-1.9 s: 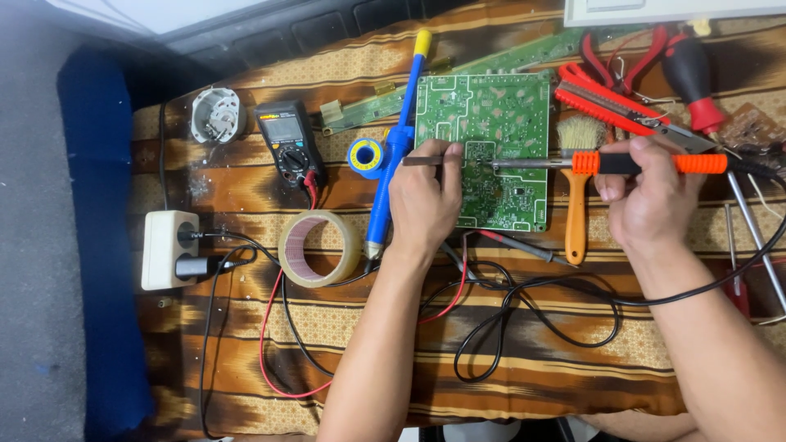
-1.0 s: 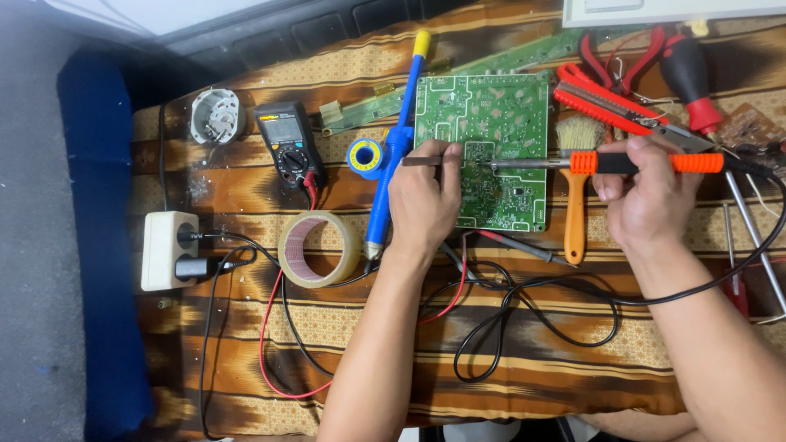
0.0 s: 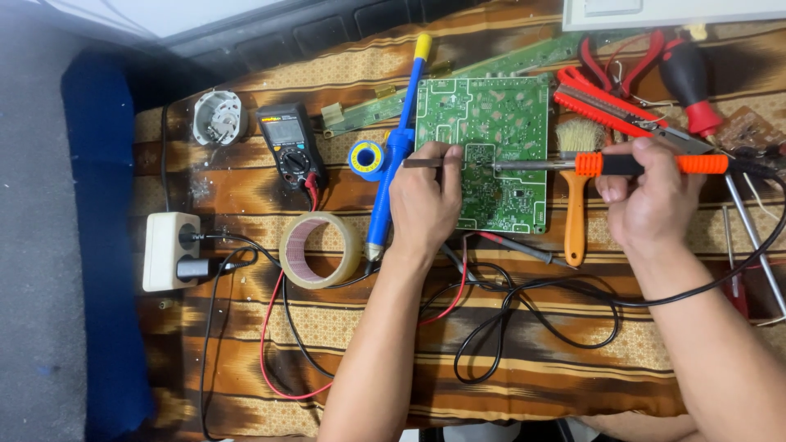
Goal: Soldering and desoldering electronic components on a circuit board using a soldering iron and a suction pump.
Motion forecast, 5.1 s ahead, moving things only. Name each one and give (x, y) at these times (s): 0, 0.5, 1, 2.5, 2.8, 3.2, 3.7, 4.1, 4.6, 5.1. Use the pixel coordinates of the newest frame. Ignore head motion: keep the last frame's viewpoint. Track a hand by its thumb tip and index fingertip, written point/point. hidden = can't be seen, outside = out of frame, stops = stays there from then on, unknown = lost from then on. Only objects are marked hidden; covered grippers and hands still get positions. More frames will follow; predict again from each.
metal tweezers: (437, 163) (437, 163) (437, 163) (437, 164) (437, 163) (446, 164) (458, 163) (459, 148) (465, 148) (469, 151)
left hand: (454, 151)/(455, 161) (454, 151)/(455, 160) (454, 151)/(455, 161) (454, 150)/(456, 162) (455, 151)/(456, 161) (465, 152)/(463, 162) (482, 150)/(468, 168) (486, 155)/(458, 177) (490, 154)/(466, 174) (490, 157)/(469, 176)
right hand: (636, 146)/(619, 157) (630, 145)/(620, 157) (632, 145)/(628, 156) (628, 143)/(616, 158) (628, 145)/(617, 159) (627, 145)/(620, 158) (623, 141)/(613, 159) (622, 142)/(601, 148) stops

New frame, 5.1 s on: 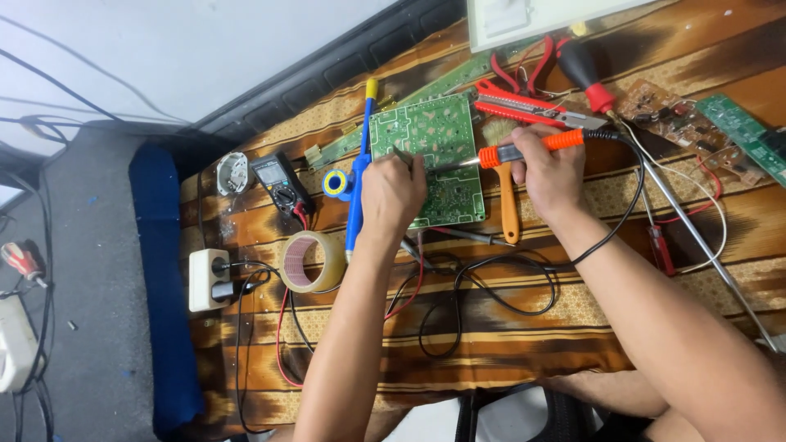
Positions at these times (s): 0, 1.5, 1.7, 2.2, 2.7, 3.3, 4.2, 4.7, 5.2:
orange and black soldering iron: (506, 152) (509, 150) (510, 150) (523, 150) (518, 152) (521, 146) (532, 123) (481, 142) (485, 160)
metal tweezers: (407, 162) (365, 168) (360, 195) (366, 184) (369, 184) (394, 194) (472, 242) stops
blue solder spool with yellow label: (338, 184) (338, 184) (338, 184) (338, 184) (338, 184) (338, 184) (339, 183) (433, 197) (454, 204)
left hand: (424, 164)/(413, 182) (388, 154)/(387, 169) (377, 167)/(384, 176) (370, 164)/(379, 171) (376, 163)/(383, 173) (402, 190)/(407, 196) (342, 184)/(316, 164) (413, 187)/(420, 167) (445, 204)/(445, 178)
right hand: (513, 131)/(501, 140) (517, 130)/(504, 138) (518, 130)/(504, 139) (536, 130)/(521, 143) (530, 132)/(518, 148) (539, 125)/(517, 139) (562, 104)/(538, 114) (487, 166)/(486, 131) (474, 173)/(479, 155)

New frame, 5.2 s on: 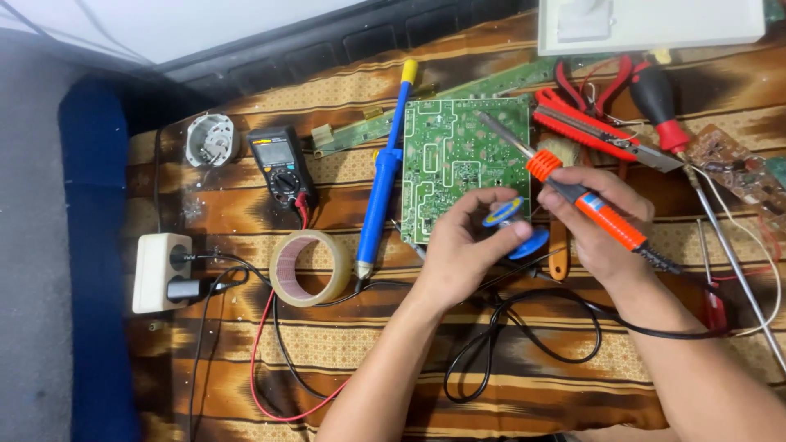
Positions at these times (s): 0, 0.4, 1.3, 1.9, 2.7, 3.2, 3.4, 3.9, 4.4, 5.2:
orange and black soldering iron: (562, 183) (592, 172) (589, 169) (584, 173) stops
blue solder spool with yellow label: (515, 227) (460, 204) (420, 189) (420, 188) (422, 187) (422, 186) (422, 187) (424, 188) (421, 185) (371, 174)
left hand: (527, 231)/(515, 196) (475, 207)/(445, 191) (435, 192)/(412, 172) (435, 190)/(411, 171) (434, 190)/(412, 172) (436, 191)/(412, 170) (437, 190)/(413, 171) (437, 190)/(415, 173) (433, 189)/(408, 167) (378, 175)/(365, 171)
right hand: (546, 195)/(555, 176) (579, 181)/(592, 168) (601, 154)/(598, 161) (593, 160)/(590, 166) (593, 162)/(589, 168) (595, 161)/(592, 167) (593, 161)/(590, 168) stops

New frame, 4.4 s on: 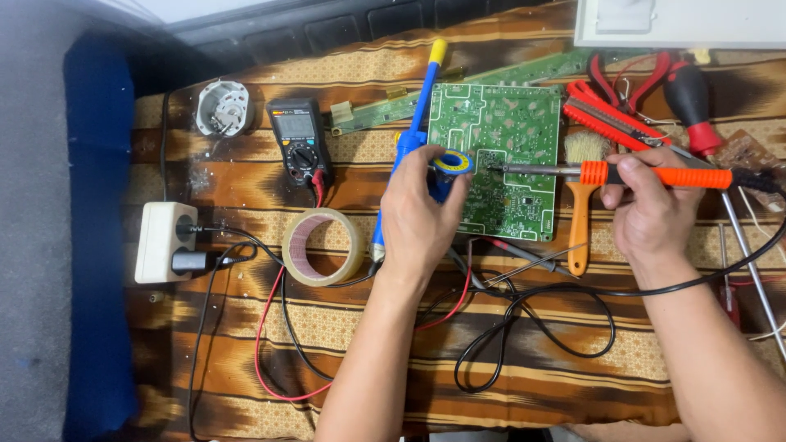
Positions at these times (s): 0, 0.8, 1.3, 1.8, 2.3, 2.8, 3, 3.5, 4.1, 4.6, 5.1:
blue solder spool with yellow label: (450, 172) (398, 156) (408, 157) (446, 180) (444, 179) (444, 189) (442, 192) (443, 193) (443, 192) (443, 192) (447, 173)
left hand: (464, 176)/(441, 152) (408, 158)/(395, 152) (422, 157)/(397, 148) (450, 196)/(448, 157) (452, 192)/(445, 156) (456, 192)/(433, 153) (456, 194)/(429, 158) (457, 194)/(430, 160) (458, 194)/(430, 159) (458, 191)/(433, 159) (459, 178)/(435, 137)

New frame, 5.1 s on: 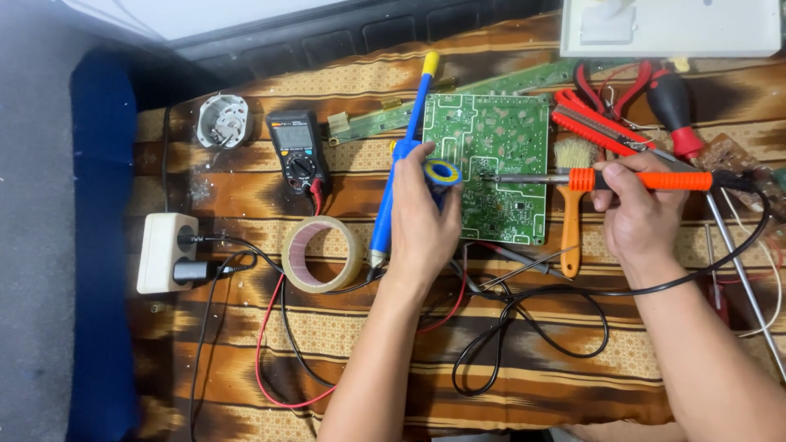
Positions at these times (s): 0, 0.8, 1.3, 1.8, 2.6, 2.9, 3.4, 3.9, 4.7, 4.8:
blue solder spool with yellow label: (441, 179) (453, 174) (455, 175) (455, 175) (457, 175) (461, 175) (464, 175) (469, 175) (413, 165) (411, 165)
left hand: (453, 184)/(429, 146) (461, 181)/(449, 144) (463, 180)/(451, 146) (462, 182)/(450, 146) (464, 182)/(452, 147) (465, 182)/(454, 146) (466, 180)/(457, 147) (468, 182)/(460, 145) (424, 170)/(404, 143) (421, 167)/(401, 139)

